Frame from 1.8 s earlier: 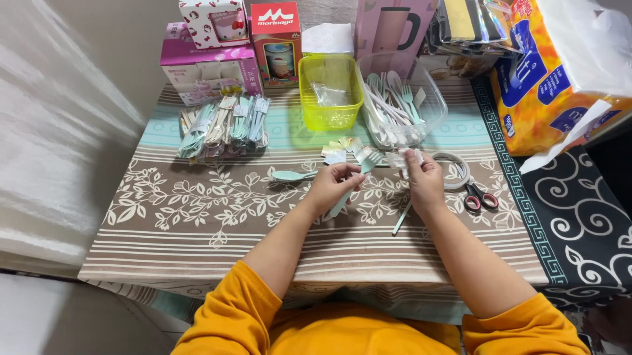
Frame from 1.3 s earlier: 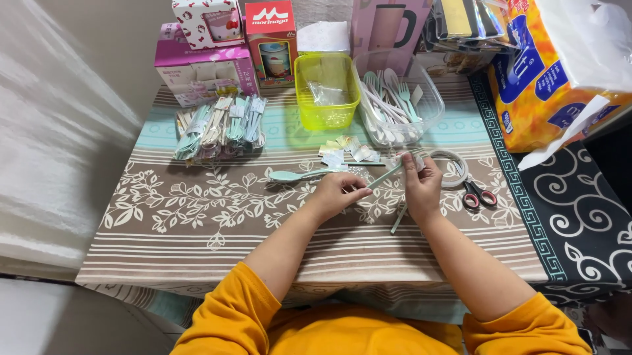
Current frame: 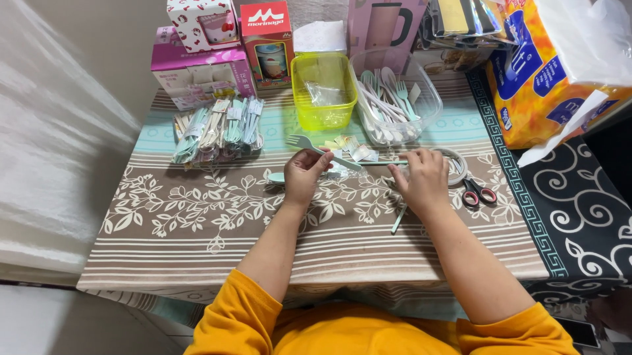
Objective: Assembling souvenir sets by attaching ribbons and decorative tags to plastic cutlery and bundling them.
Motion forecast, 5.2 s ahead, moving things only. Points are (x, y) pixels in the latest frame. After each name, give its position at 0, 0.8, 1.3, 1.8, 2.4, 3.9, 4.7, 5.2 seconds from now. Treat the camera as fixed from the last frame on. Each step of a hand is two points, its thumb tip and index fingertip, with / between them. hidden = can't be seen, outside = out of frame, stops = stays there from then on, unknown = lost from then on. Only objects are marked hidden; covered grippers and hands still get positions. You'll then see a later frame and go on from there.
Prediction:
mint green plastic fork: (325, 154) (394, 163) (405, 168) (401, 172) (403, 174) (395, 155) (415, 151) (402, 159)
clear plastic sleeve with mint spoon: (279, 177) (279, 178) (280, 183) (318, 168) (311, 170) (281, 191) (285, 188) (288, 187)
crumpled white tissue: (397, 187) (393, 172) stops
left hand: (332, 155)/(329, 151) (339, 176)/(333, 152) (332, 171)/(330, 160) (339, 160)/(330, 149) (338, 159)/(329, 158) (344, 182)/(347, 166) (335, 160)/(335, 157) (343, 167)/(343, 163)
right hand: (391, 167)/(402, 160) (414, 158)/(418, 162) (416, 156)/(435, 150) (404, 162)/(414, 151) (406, 161)/(422, 147) (423, 148)/(412, 149) (447, 155)/(433, 148) (435, 150)/(420, 150)

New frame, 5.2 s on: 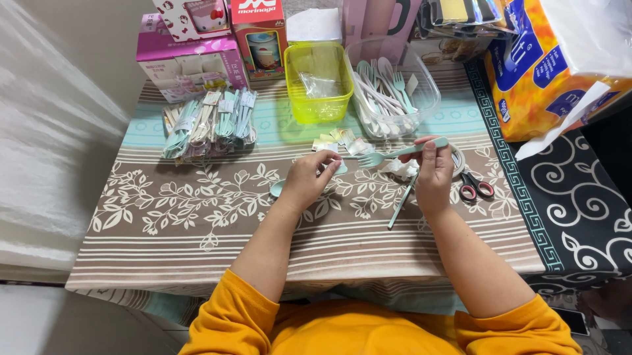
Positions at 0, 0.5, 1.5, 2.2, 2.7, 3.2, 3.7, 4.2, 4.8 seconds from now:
mint green plastic fork: (400, 153) (377, 156) (362, 161) (345, 175) (326, 173) (321, 168) (314, 166) (312, 167) (301, 154)
clear plastic sleeve with mint spoon: (281, 186) (285, 184) (286, 186) (331, 178) (324, 175) (320, 170) (313, 168) (313, 169) (303, 155)
crumpled white tissue: (400, 169) (400, 169) (400, 169) (400, 169) (400, 169) (400, 169) (400, 169) (400, 169) (388, 142)
left hand: (339, 161)/(339, 157) (351, 173)/(347, 153) (349, 173)/(351, 156) (353, 182)/(352, 163) (306, 198)/(305, 174) (307, 196)/(306, 176) (307, 198)/(306, 179) (303, 195)/(304, 177) (289, 185)/(286, 166)
right hand: (434, 144)/(418, 144) (404, 145)/(394, 144) (399, 147)/(406, 147) (364, 172)/(363, 164) (375, 165)/(373, 159) (370, 166)/(369, 158) (370, 168)/(370, 159) (368, 165)/(366, 158) (404, 163)/(402, 153)

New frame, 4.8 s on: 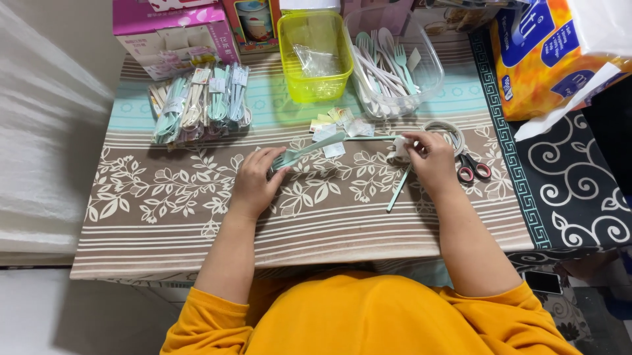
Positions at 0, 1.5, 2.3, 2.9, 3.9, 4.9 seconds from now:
mint green plastic fork: (307, 151) (310, 153) (322, 155) (322, 155) (322, 155) (314, 153)
clear plastic sleeve with mint spoon: (309, 151) (311, 154) (325, 155) (325, 155) (325, 155) (318, 152)
crumpled white tissue: (402, 148) (383, 156) (388, 172) (412, 155) (362, 188) (389, 151)
mint green chopstick: (375, 138) (386, 152) (345, 161) (387, 161) (308, 159) (436, 117)
left hand: (289, 169)/(285, 150) (289, 174)/(284, 155) (309, 173)/(309, 169) (336, 192)/(337, 178) (305, 156)/(316, 159) (306, 155)/(298, 152)
right hand: (405, 146)/(404, 135) (375, 164)/(372, 158) (375, 158)/(370, 154) (396, 149)/(388, 146) (361, 185)/(357, 179) (446, 110)/(427, 115)

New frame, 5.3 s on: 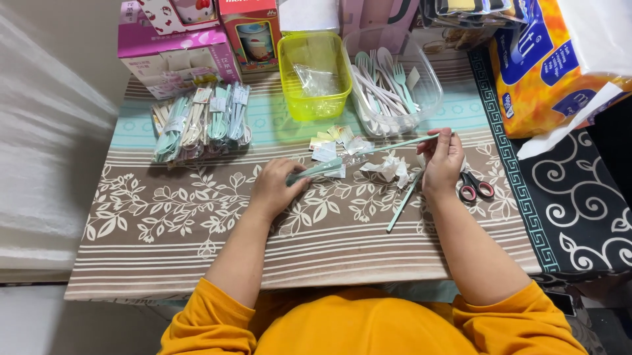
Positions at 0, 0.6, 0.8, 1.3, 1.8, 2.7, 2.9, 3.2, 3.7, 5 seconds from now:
mint green plastic fork: (312, 171) (330, 173) (325, 185) (328, 180) (327, 177) hidden hidden hidden hidden hidden
clear plastic sleeve with mint spoon: (318, 170) (332, 173) (329, 183) (334, 178) (336, 173) (326, 185) (326, 183) (327, 184) (324, 187) (333, 186)
crumpled white tissue: (389, 170) (389, 170) (389, 170) (389, 170) (389, 170) (385, 173) (396, 184) (393, 220) (399, 179) (407, 160)
mint green chopstick: (397, 145) (372, 154) (370, 157) (363, 159) (354, 158) hidden hidden hidden hidden hidden
mint green chopstick: (404, 202) (404, 202) (404, 202) (404, 202) (404, 202) (404, 202) (404, 202) (404, 202) (405, 176) (313, 181)
left hand: (309, 181)/(306, 172) (325, 186)/(322, 172) (317, 177)/(326, 166) (309, 177)/(319, 165) (311, 173)/(318, 164) (319, 189)/(320, 167) (317, 181)/(317, 164) (315, 176)/(317, 163) (310, 173)/(315, 163) (320, 174)/(320, 171)
right hand: (448, 129)/(430, 134) (410, 137)/(398, 140) (405, 139)/(402, 135) (398, 141)/(408, 143) (380, 152)/(388, 142) (392, 170)/(388, 162) (407, 182)/(401, 179) (401, 227)/(389, 223) (394, 184)/(405, 160) (398, 179)/(403, 161)

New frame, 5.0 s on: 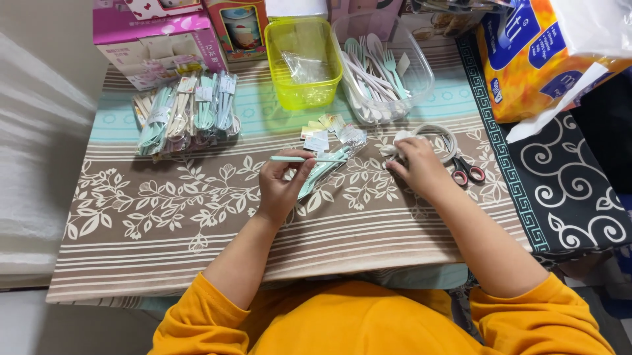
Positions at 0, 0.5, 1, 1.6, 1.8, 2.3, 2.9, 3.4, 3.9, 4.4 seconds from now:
clear plastic sleeve with mint spoon: (324, 169) (324, 169) (324, 169) (324, 169) (324, 169) (324, 169) (324, 169) (327, 173) (336, 168) (340, 165)
crumpled white tissue: (399, 146) (356, 166) (358, 179) (401, 154) (386, 169) (351, 197) (425, 181) stops
mint green chopstick: (310, 160) (325, 176) (333, 174) (383, 156) (375, 168) (317, 175) (327, 167) (404, 132) (431, 123) (432, 124)
left hand: (313, 160)/(313, 158) (338, 177)/(338, 174) (330, 171)/(332, 169) (349, 193)/(358, 183) (346, 187)/(351, 173) (323, 171)/(324, 167) (321, 164)/(323, 158) (318, 180)/(309, 174) (322, 174)/(319, 164) (322, 174)/(320, 162)
right hand: (390, 166)/(395, 148) (359, 173)/(353, 168) (359, 177)/(355, 172) (385, 152)/(381, 155) (366, 171)/(363, 169) (350, 194)/(342, 184) (369, 175)/(367, 163) (461, 110)/(444, 115) (498, 113)/(477, 115) (502, 112)/(483, 115)

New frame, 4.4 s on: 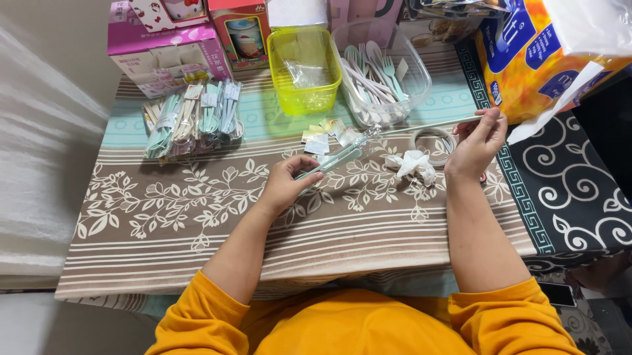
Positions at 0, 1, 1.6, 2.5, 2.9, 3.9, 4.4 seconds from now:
clear plastic sleeve with mint spoon: (334, 161) (335, 167) (337, 165) (321, 182) (279, 149) (285, 161) (310, 178)
mint green chopstick: (430, 125) (371, 151) (351, 158) hidden hidden hidden hidden
small white paper tag: hidden hidden (349, 138) (349, 138) (349, 138) (336, 130) (382, 122)
left hand: (322, 175)/(320, 164) (323, 177)/(326, 165) (323, 175)/(326, 162) (322, 188)/(327, 177) (282, 146)/(283, 135) (293, 153)/(296, 143) (317, 183)/(320, 168)
right hand: (499, 111)/(480, 115) (403, 128)/(406, 127) (376, 152)/(378, 144) (372, 157)/(373, 154) (345, 165)/(341, 162) (339, 141)/(339, 115) (390, 121)/(390, 113)

